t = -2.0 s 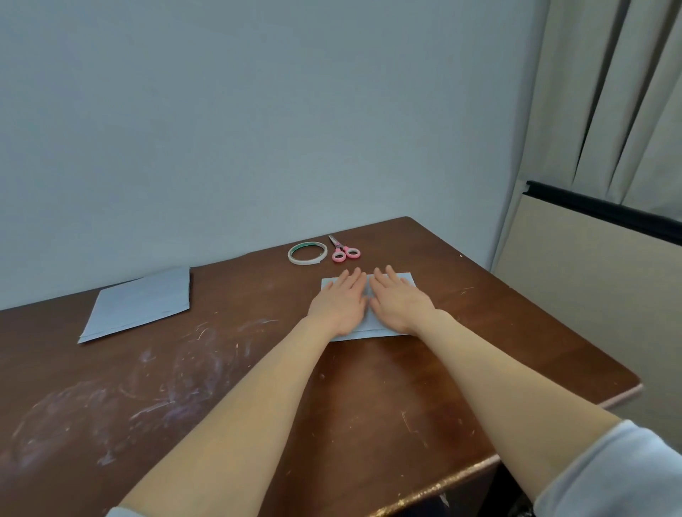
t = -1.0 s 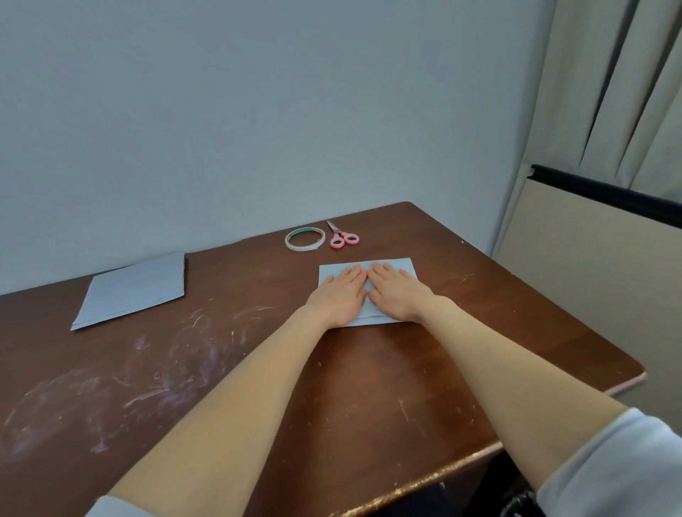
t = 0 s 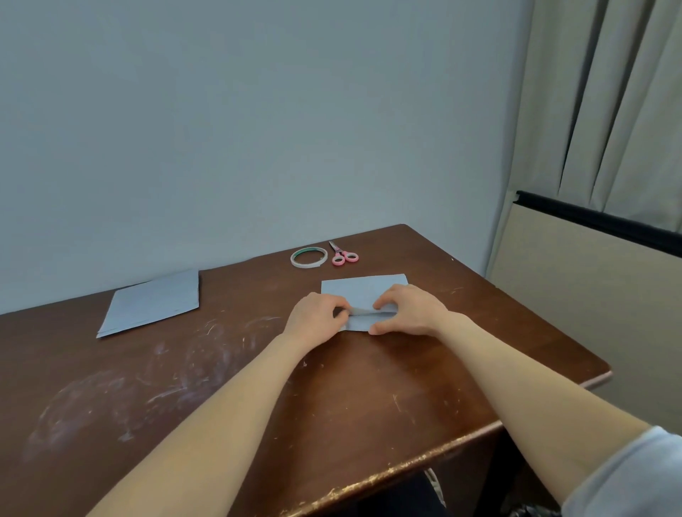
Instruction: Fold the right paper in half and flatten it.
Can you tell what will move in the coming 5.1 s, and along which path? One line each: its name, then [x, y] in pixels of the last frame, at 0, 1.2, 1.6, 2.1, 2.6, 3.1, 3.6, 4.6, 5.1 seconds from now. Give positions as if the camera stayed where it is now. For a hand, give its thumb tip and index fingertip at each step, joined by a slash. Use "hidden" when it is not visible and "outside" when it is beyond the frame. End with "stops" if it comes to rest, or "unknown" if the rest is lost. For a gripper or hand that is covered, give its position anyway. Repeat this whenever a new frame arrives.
left hand: [343, 306]/[350, 306] [327, 298]/[310, 273] [319, 288]/[311, 270] [353, 289]/[366, 275] [372, 311]/[359, 284] [384, 315]/[381, 288] [382, 313]/[379, 291] [348, 296]/[350, 277] [320, 264]/[325, 255]
right hand: [369, 327]/[374, 302] [408, 281]/[420, 277] [420, 278]/[421, 272] [406, 273]/[419, 270] [407, 281]/[406, 266] [409, 282]/[410, 273] [372, 299]/[368, 290] [386, 283]/[380, 274] [363, 258]/[363, 253]

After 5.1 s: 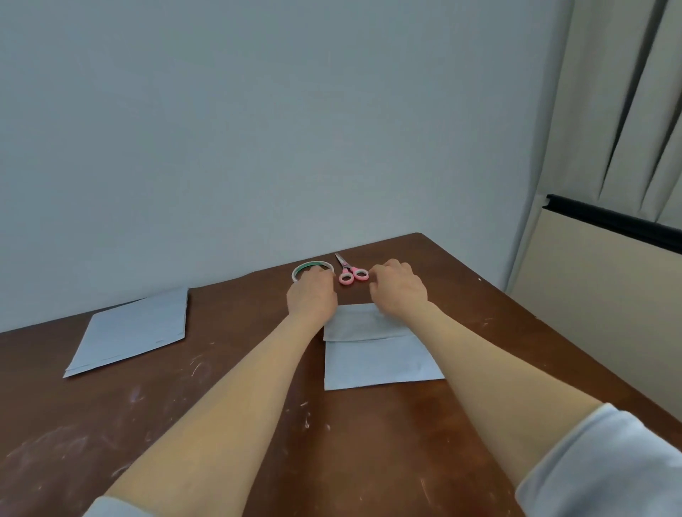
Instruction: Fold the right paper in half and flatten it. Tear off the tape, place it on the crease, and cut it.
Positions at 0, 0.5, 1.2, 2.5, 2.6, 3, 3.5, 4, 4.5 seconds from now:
roll of white tape: [312, 272] [313, 270] [357, 266] [412, 289] [413, 289] [414, 287] [422, 300] [434, 291] [438, 291]
left hand: [324, 286]/[330, 274] [308, 273]/[314, 272] [348, 251]/[340, 238] [350, 281]/[349, 281] [350, 284]/[349, 285] [332, 292]/[330, 293] [333, 302]/[328, 300] [328, 301]/[322, 298] [324, 309]/[324, 311]
right hand: [375, 279]/[374, 272] [366, 267]/[360, 264] [361, 269]/[357, 279] [396, 262]/[399, 284] [398, 263]/[396, 284] [400, 261]/[403, 282] [405, 274]/[406, 296] [416, 270]/[424, 288] [421, 276]/[434, 286]

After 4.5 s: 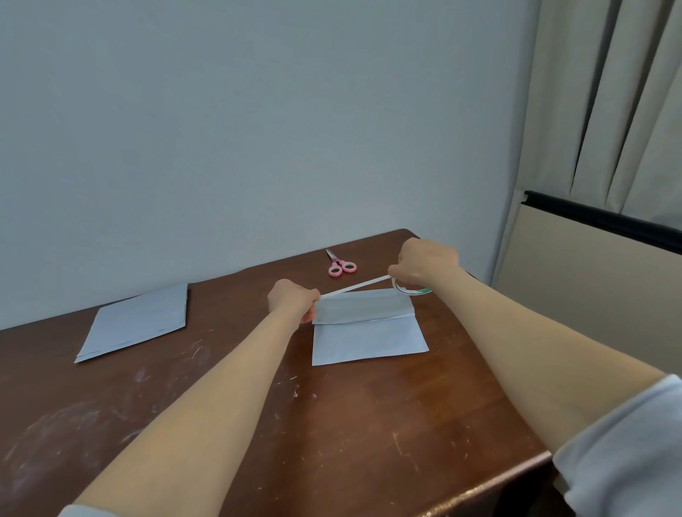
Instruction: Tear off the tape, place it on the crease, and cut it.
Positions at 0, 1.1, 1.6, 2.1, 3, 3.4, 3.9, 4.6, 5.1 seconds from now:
roll of white tape: [416, 277] [421, 283] [419, 284] [417, 285] [425, 278] [431, 276] [429, 275] [433, 278] [424, 278]
left hand: [314, 298]/[313, 299] [316, 297]/[312, 299] [317, 299]/[308, 301] [318, 308]/[309, 310] [388, 323]/[382, 293] [389, 325]/[380, 293] [391, 323]/[388, 296] [400, 321]/[399, 293] [390, 322]/[388, 293]
right hand: [401, 265]/[412, 273] [411, 271]/[416, 275] [407, 274]/[413, 278] [407, 276]/[411, 280] [408, 278]/[412, 277] [418, 277]/[417, 275] [418, 282]/[415, 278] [421, 283]/[419, 285] [408, 285]/[409, 286]

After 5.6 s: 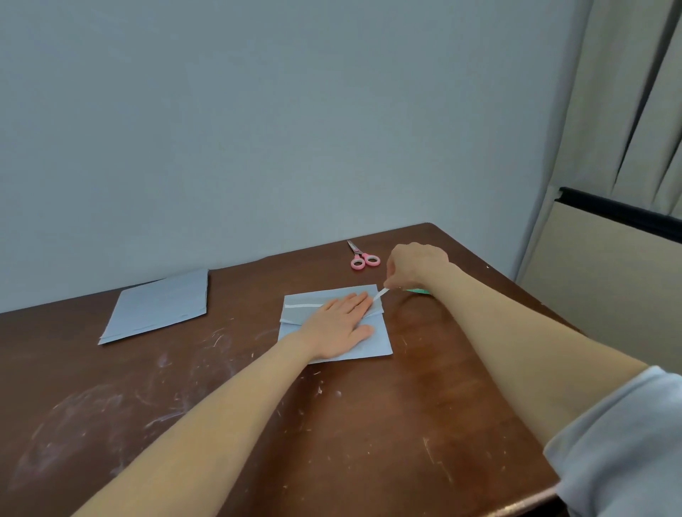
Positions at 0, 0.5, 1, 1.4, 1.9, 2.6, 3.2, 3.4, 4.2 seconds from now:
roll of white tape: [420, 277] [415, 276] [409, 275] [408, 270] [392, 279] [382, 283] [400, 271] [400, 264] [400, 255]
pink-handled scissors: [361, 256] [361, 256] [361, 256] [361, 256] [361, 256] [360, 252] [419, 212] [434, 239] [396, 312]
left hand: [370, 323]/[370, 294] [372, 322]/[372, 292] [386, 286]/[386, 265] [390, 274]/[389, 268] [372, 270]/[375, 272] [373, 274]/[373, 273] [384, 270]/[383, 269] [384, 270]/[381, 264] [385, 264]/[383, 260]
right hand: [390, 281]/[392, 274] [395, 277]/[396, 270] [401, 270]/[390, 256] [410, 259]/[404, 243] [405, 250]/[400, 250] [359, 255]/[371, 250] [418, 222]/[412, 237] [431, 250]/[430, 264] [383, 314]/[400, 331]

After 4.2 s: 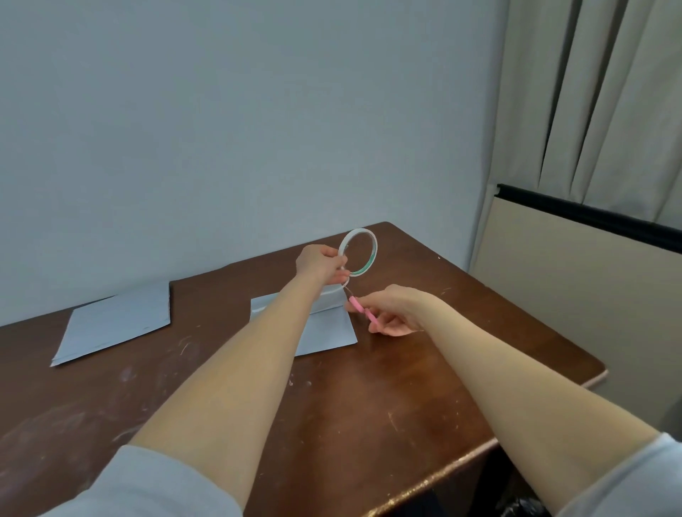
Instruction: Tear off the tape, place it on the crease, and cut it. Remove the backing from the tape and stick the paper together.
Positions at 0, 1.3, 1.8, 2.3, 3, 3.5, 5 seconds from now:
folded pale blue paper: [306, 322] [306, 322] [306, 322] [306, 322] [306, 322] [306, 322] [340, 320]
roll of white tape: [357, 252] [355, 249] [348, 248] [322, 252] [314, 236] [311, 245] [310, 253]
pink-handled scissors: [356, 304] [348, 302] [350, 298] [353, 297] [363, 260] [351, 245] [355, 250]
white tape backing strip: hidden hidden hidden hidden [311, 296] [311, 296] [334, 296]
left hand: [344, 261]/[342, 258] [342, 258]/[341, 255] [336, 257]/[334, 255] [313, 264]/[314, 262] [301, 246]/[301, 246] [303, 252]/[299, 253] [306, 317]/[286, 300]
right hand: [345, 307]/[361, 321] [341, 302]/[346, 312] [351, 309]/[345, 312] [347, 302]/[354, 308] [366, 266]/[363, 276] [352, 248]/[359, 249] [378, 297]/[380, 291]

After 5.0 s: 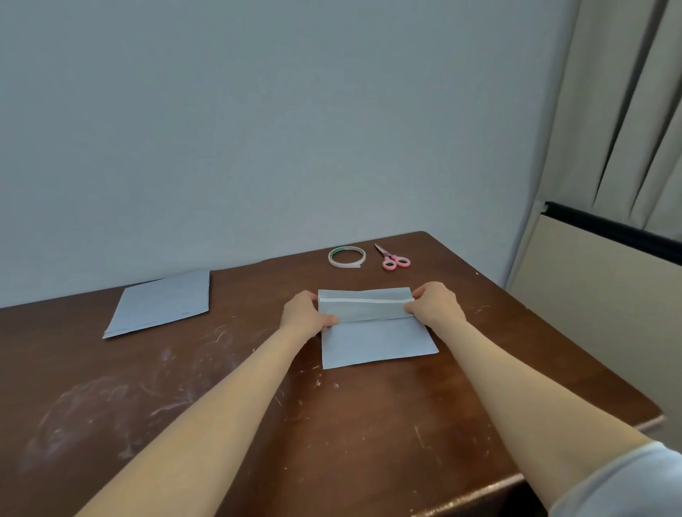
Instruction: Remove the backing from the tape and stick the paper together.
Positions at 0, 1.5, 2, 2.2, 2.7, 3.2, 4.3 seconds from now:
left hand: [337, 319]/[319, 300] [323, 295]/[316, 289] stops
right hand: [412, 307]/[414, 301] [420, 297]/[417, 294] [346, 297]/[343, 294] [343, 297]/[341, 293] [340, 293]/[338, 286] [338, 293]/[339, 290] [343, 283]/[338, 281]

